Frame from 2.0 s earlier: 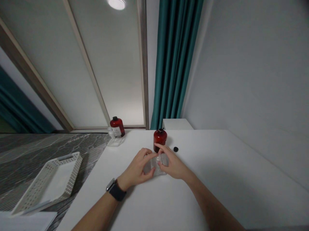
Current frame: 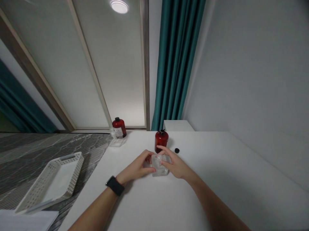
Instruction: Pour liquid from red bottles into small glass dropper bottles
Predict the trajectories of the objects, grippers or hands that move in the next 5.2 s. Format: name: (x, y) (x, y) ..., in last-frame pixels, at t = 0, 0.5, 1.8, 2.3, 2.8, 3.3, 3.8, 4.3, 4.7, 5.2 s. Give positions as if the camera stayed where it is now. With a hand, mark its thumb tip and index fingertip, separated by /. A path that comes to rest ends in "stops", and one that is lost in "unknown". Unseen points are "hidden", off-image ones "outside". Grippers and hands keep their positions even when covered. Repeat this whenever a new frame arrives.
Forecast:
small clear square bottle with white top: (160, 166) (160, 166) (160, 165) (159, 164) (157, 163) (157, 162) (157, 162) (175, 158) (199, 155) (210, 153)
left hand: (157, 170)/(156, 158) (156, 169)/(156, 157) (156, 169)/(156, 157) (156, 170)/(155, 157) (156, 171)/(157, 154) (156, 173)/(156, 154) (156, 172)/(155, 154) (159, 166)/(164, 159) (188, 159)/(193, 149) (201, 153)/(201, 142)
right hand: (161, 162)/(157, 147) (161, 162)/(156, 148) (160, 160)/(156, 157) (160, 160)/(157, 157) (157, 160)/(154, 155) (160, 171)/(156, 151) (158, 172)/(155, 153) (178, 167)/(175, 149) (200, 161)/(198, 145) (212, 158)/(209, 144)

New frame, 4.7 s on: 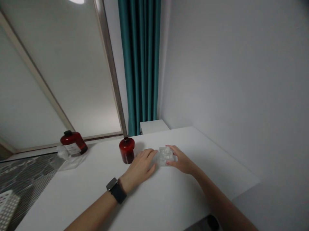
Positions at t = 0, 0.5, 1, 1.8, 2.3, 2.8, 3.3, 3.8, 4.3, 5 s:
small clear square bottle with white top: (166, 157) (176, 151) (174, 137) (170, 132) stops
left hand: (154, 164)/(159, 153) (168, 154)/(168, 142) (168, 151)/(169, 144) (168, 138)/(165, 134) (168, 137)/(164, 131) (167, 136)/(164, 131) (168, 136)/(164, 131) (168, 136)/(163, 130) (165, 140)/(160, 133) (162, 143)/(161, 140)
right hand: (167, 163)/(165, 146) (178, 156)/(175, 143) (175, 142)/(174, 129) (174, 138)/(175, 128) (173, 136)/(174, 126) (174, 135)/(173, 128) (174, 135)/(173, 128) (174, 135)/(173, 127) (175, 134)/(176, 127) (174, 141)/(172, 135)

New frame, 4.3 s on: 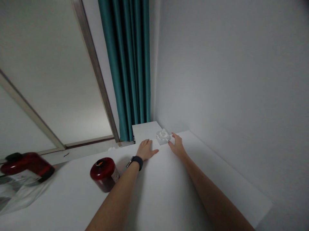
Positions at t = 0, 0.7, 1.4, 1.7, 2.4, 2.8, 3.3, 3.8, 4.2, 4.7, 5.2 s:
red bottle with white label: (105, 175) (105, 175) (105, 175) (107, 176) (95, 195) (94, 195) (94, 198) (96, 196) (98, 199) (97, 198) (97, 201)
small black bottle cap: (134, 175) (134, 175) (134, 175) (134, 175) (134, 176) (134, 177) (129, 175) (112, 185) (106, 181) (77, 194) (82, 198)
left hand: (158, 150)/(152, 142) (153, 157)/(152, 154) (99, 159)/(102, 152) (82, 188)/(79, 171) (71, 208)/(71, 189) (74, 207)/(72, 189) (82, 210)/(74, 190) (83, 211)/(76, 189) (85, 214)/(78, 192) (84, 215)/(77, 192) (85, 222)/(78, 197)
right hand: (170, 142)/(171, 133) (168, 153)/(165, 146) (128, 161)/(122, 156) (115, 171)/(112, 160) (109, 193)/(100, 187) (130, 179)/(129, 170) (130, 178)/(121, 176) (112, 189)/(105, 186) (104, 185)/(107, 180) (78, 201)/(70, 200) (87, 203)/(81, 200)

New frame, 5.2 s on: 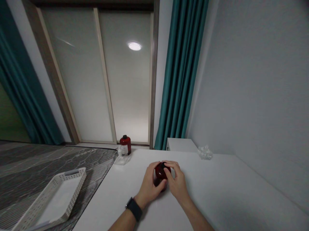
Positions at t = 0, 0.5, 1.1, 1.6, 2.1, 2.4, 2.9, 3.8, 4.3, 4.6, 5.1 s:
red bottle with white label: (162, 176) (162, 176) (162, 179) (162, 180) (161, 179) (160, 180) (161, 180) (162, 181) stops
left hand: (164, 179)/(161, 163) (165, 181)/(162, 166) (164, 180)/(163, 167) (164, 181)/(164, 167) (163, 182)/(162, 166) (162, 180)/(159, 164) (162, 180)/(160, 163) (163, 180)/(159, 161) (159, 174)/(161, 165) stops
right hand: (166, 168)/(164, 166) (168, 172)/(165, 169) (168, 170)/(166, 168) (167, 169)/(166, 168) (167, 170)/(167, 167) (170, 171)/(167, 170) (170, 172)/(166, 166) (166, 171)/(165, 161) (167, 171)/(166, 162) (166, 171)/(166, 159) (166, 172)/(162, 165)

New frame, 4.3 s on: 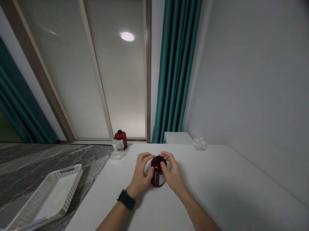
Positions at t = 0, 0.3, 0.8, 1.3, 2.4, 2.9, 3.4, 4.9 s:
red bottle with white label: (158, 171) (158, 173) (158, 173) (158, 173) (158, 172) (154, 169) (146, 143) (144, 141)
small black bottle cap: (159, 158) (158, 160) (158, 161) (158, 160) (158, 159) (155, 155) (148, 134) (144, 132)
left hand: (153, 166)/(155, 157) (155, 163)/(155, 161) (156, 166)/(154, 161) (156, 166)/(152, 157) (152, 156)/(153, 161) (139, 161)/(140, 165) (138, 165)/(140, 167) (119, 153)/(108, 147)
right hand: (162, 162)/(161, 153) (161, 162)/(160, 151) (161, 163)/(156, 156) (161, 163)/(157, 155) (160, 163)/(158, 160) (157, 157)/(155, 155) (147, 135)/(146, 133) (123, 141)/(125, 135)

